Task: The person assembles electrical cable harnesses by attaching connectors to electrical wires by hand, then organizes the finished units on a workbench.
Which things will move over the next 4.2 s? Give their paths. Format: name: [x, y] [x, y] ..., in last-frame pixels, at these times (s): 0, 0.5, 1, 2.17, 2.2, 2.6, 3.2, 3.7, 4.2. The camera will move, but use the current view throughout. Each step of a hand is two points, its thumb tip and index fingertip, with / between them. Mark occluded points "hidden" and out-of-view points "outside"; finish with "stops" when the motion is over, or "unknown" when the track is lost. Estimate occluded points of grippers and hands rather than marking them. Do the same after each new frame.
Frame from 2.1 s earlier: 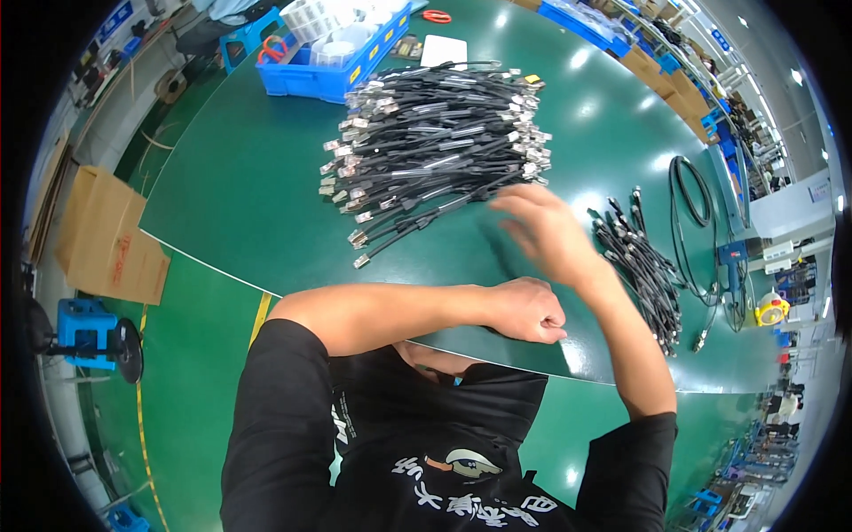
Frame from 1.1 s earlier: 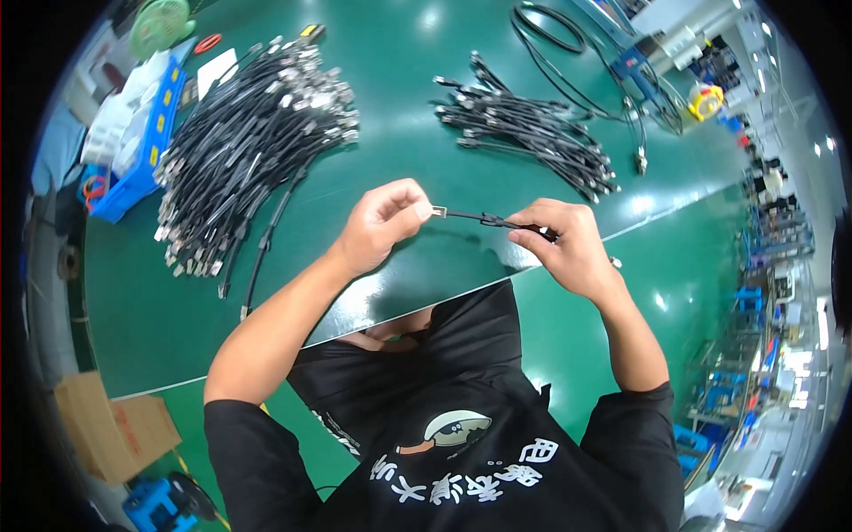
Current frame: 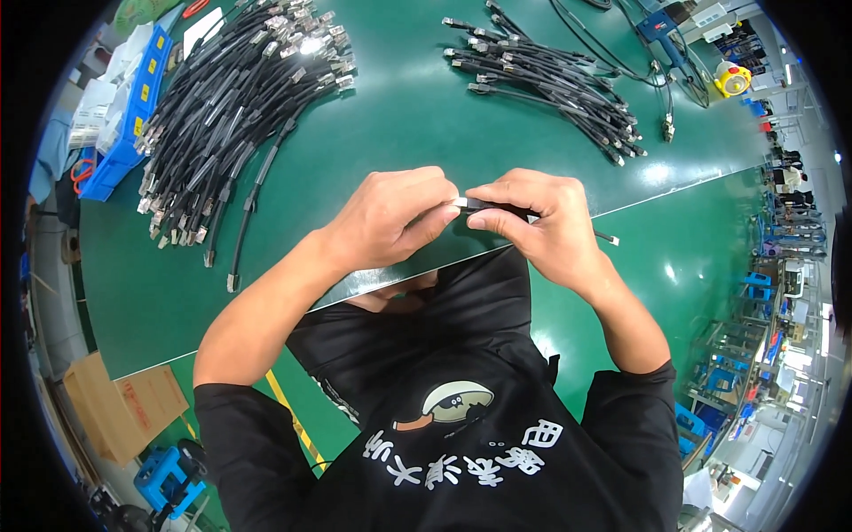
short black cable with metal connectors: [535, 214] [541, 216] [533, 206] [528, 203] [529, 201] [538, 170] [545, 118] [501, 181] [544, 182]
left hand: [451, 214]/[450, 203] [452, 216]/[450, 204] [451, 200]/[446, 207] [455, 186]/[441, 212] [455, 188]/[440, 213] [436, 155]/[442, 190] [410, 125]/[431, 123] [406, 128]/[419, 140] [429, 175]/[428, 165]
right hand: [476, 220]/[476, 196] [476, 216]/[477, 195] [474, 214]/[475, 185] [474, 206]/[485, 185] [473, 207]/[486, 187] [474, 168]/[494, 154] [654, 104]/[658, 104] [476, 190]/[484, 162] [512, 190]/[515, 179]

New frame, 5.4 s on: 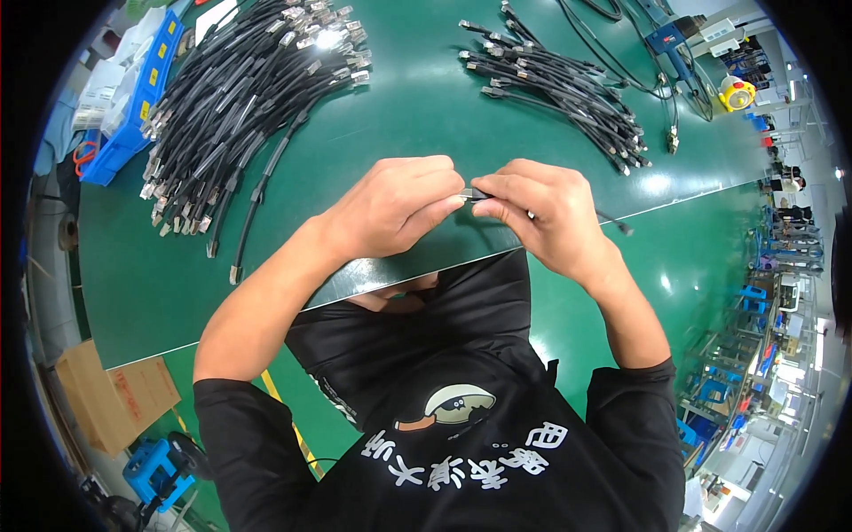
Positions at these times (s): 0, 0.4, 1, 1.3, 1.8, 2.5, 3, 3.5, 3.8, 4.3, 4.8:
short black cable with metal connectors: [546, 206] [559, 194] [542, 195] [544, 200] [553, 183] hidden hidden hidden hidden hidden hidden
short black cable with metal connectors: [274, 160] [274, 160] [274, 160] [274, 160] [274, 160] [285, 160] [425, 48] [557, 189] [559, 195] [541, 209] [543, 217]
left hand: [455, 204]/[454, 194] [452, 174]/[441, 205] [464, 179]/[451, 208] [466, 183]/[454, 215] [450, 181]/[447, 205] [483, 201]/[469, 215] [458, 159]/[462, 182] [444, 159]/[445, 172] [446, 171]/[441, 199] [459, 208]/[459, 198] [457, 215]/[461, 205]
right hand: [479, 211]/[482, 188] [480, 196]/[486, 176] [479, 202]/[484, 176] [481, 210]/[495, 186] [476, 190]/[495, 182] [299, 165]/[271, 167] [422, 83]/[397, 51] [551, 199]/[550, 185] [539, 205]/[542, 184] [479, 215]/[481, 191] [483, 224]/[485, 200]

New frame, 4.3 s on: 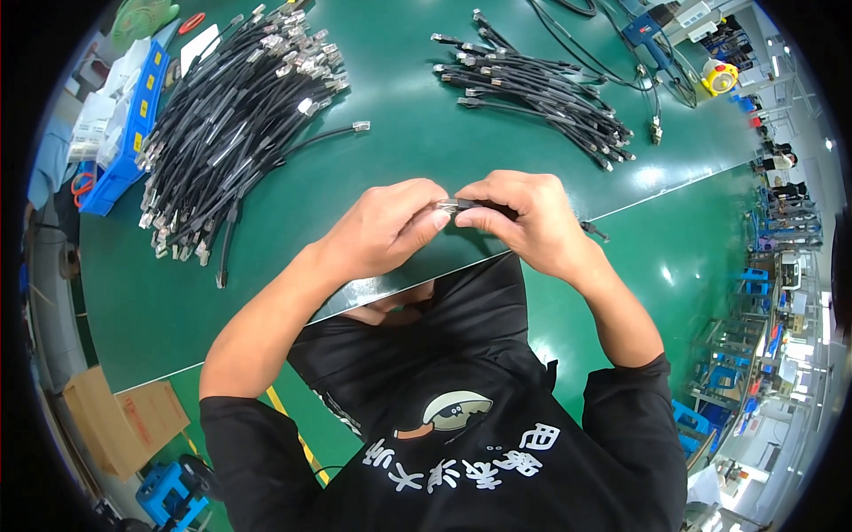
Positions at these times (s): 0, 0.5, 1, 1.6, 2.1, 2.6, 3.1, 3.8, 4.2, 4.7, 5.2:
short black cable with metal connectors: [522, 213] [524, 221] [526, 219] [522, 210] [509, 205] [518, 206] [537, 202] [595, 106] [513, 145] [503, 177] [524, 183]
left hand: [442, 219]/[441, 209] [439, 226]/[442, 216] [445, 233]/[445, 220] [449, 217]/[442, 218] [444, 195]/[432, 224] [444, 192]/[436, 221] [445, 202]/[436, 225] [416, 163]/[431, 186] [397, 145]/[413, 155] [396, 141]/[417, 166] [419, 167]/[416, 211]
right hand: [461, 224]/[461, 200] [465, 232]/[465, 209] [469, 238]/[467, 216] [465, 231]/[462, 202] [462, 213]/[466, 191] [463, 220]/[475, 197] [455, 216]/[478, 205] [649, 92]/[648, 81] [611, 161]/[607, 151] [465, 178]/[463, 168] [494, 200]/[494, 175]

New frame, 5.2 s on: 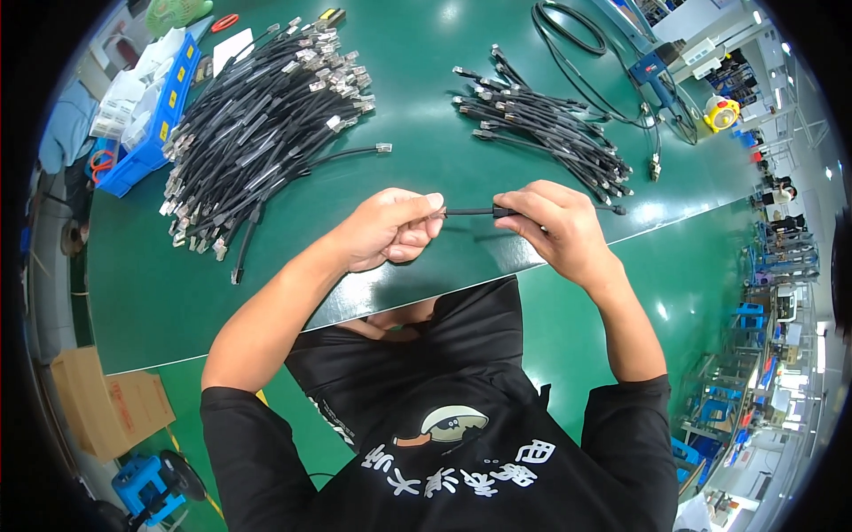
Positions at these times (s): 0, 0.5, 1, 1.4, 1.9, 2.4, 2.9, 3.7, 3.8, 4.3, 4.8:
short black cable with metal connectors: [530, 211] [538, 227] [548, 235] [555, 234] [544, 238] [546, 241] [547, 240] [542, 233] [533, 235] [538, 243] [541, 186]
left hand: [436, 190]/[430, 230] [444, 209]/[441, 219] [448, 239]/[447, 229] [448, 236]/[450, 224] [452, 243]/[453, 233] [454, 249]/[450, 241] [457, 244]/[455, 237] [462, 223]/[456, 247] [460, 220]/[454, 245] [459, 233]/[449, 252] [452, 212]/[451, 233]
right hand: [502, 226]/[504, 202] [496, 234]/[500, 216] [470, 246]/[472, 225] [475, 244]/[481, 225] [476, 249]/[480, 225] [478, 256]/[479, 233] [475, 256]/[473, 227] [473, 244]/[481, 222] [474, 244]/[484, 222] [473, 254]/[493, 244] [483, 199]/[494, 183]

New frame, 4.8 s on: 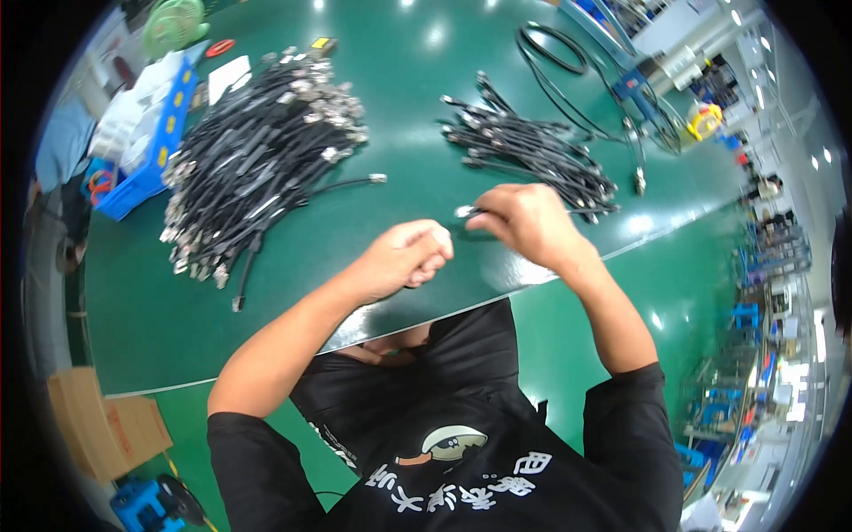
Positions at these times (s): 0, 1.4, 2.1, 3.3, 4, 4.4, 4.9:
short black cable with metal connectors: hidden [509, 205] [525, 246] [532, 266] [522, 262] [516, 250] [517, 249]
left hand: [448, 238]/[447, 258] [407, 187]/[426, 191] [436, 235]/[431, 241] [448, 270]/[450, 262] [454, 259]/[451, 259] [453, 240]/[445, 269] [460, 242]/[450, 268]
right hand: [478, 224]/[488, 208] [572, 228]/[568, 227] [486, 255]/[488, 241] [471, 279]/[473, 256] [471, 270]/[474, 250] [474, 262]/[476, 240] [475, 258]/[475, 234]

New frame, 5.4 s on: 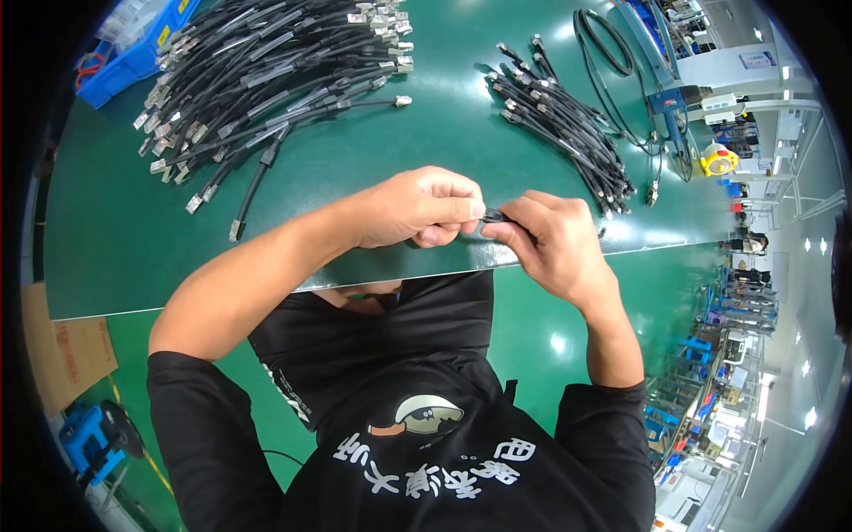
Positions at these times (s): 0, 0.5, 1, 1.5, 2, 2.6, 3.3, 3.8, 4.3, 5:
short black cable with metal connectors: [546, 231] [586, 182] [517, 197] [527, 217] [537, 219] [540, 227] [546, 252] [549, 240] [549, 226] [548, 231]
left hand: [481, 210]/[463, 232] [480, 181]/[491, 186] [461, 156]/[477, 151] [449, 139]/[479, 176] [465, 180]/[458, 205] [468, 192]/[462, 211] [473, 223]/[481, 212] [477, 223]/[481, 212] [485, 194]/[471, 220] [486, 198]/[470, 227]
right hand: [487, 230]/[507, 221] [585, 209]/[607, 201] [575, 234]/[583, 239] [492, 220]/[505, 176] [494, 217]/[500, 190] [490, 219]/[501, 200] [495, 234]/[508, 212] [498, 236]/[509, 210] [499, 219]/[508, 193] [499, 227]/[515, 212]

